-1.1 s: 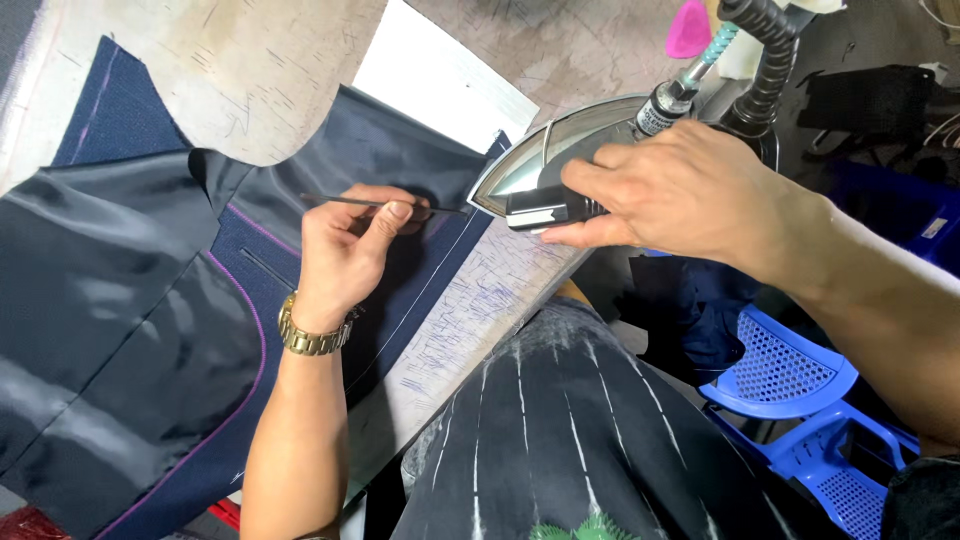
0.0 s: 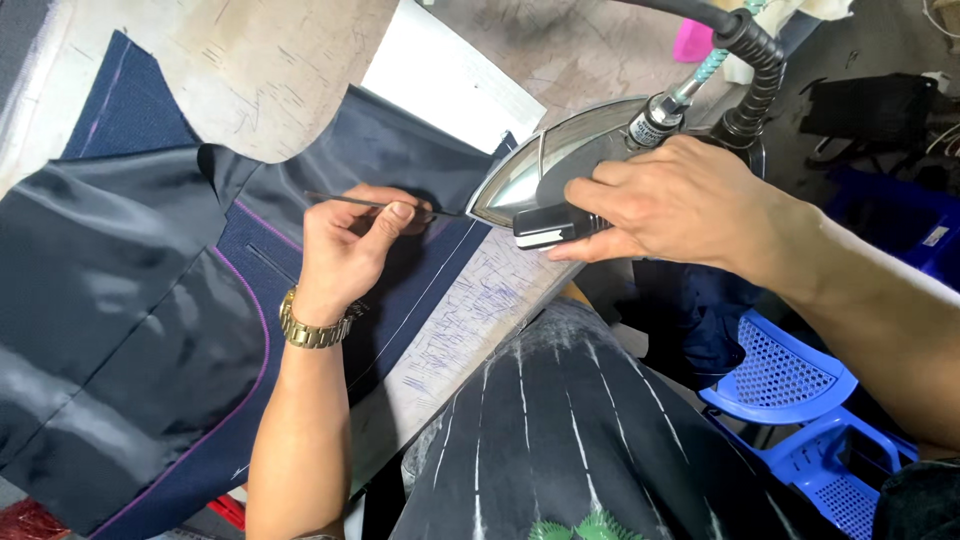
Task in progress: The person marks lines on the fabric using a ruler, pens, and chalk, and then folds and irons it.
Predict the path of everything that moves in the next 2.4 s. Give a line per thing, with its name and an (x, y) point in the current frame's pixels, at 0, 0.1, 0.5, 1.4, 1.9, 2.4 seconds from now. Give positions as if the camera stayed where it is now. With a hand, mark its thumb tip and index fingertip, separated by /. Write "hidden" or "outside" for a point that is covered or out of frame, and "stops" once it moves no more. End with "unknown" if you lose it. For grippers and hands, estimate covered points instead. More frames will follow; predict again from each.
steel steam iron with black handle: (591, 168) (592, 172) (595, 201) (637, 210) stops
thin dark metal rod: (384, 204) (386, 205) (359, 207) (348, 259) (348, 259) hidden
navy jacket panel with dark satin lining: (222, 282) (222, 282) (222, 282) (222, 282) (237, 293) (238, 270)
left hand: (411, 202)/(420, 208) (410, 203)/(418, 209) (391, 206)/(400, 211) (495, 264)/(484, 219) (449, 137)/(485, 105) (421, 94)/(463, 65)
right hand: (557, 262)/(616, 205) (557, 265)/(615, 209) (573, 302)/(604, 242) (611, 303)/(620, 238) (593, 297)/(641, 243) (591, 299)/(633, 242)

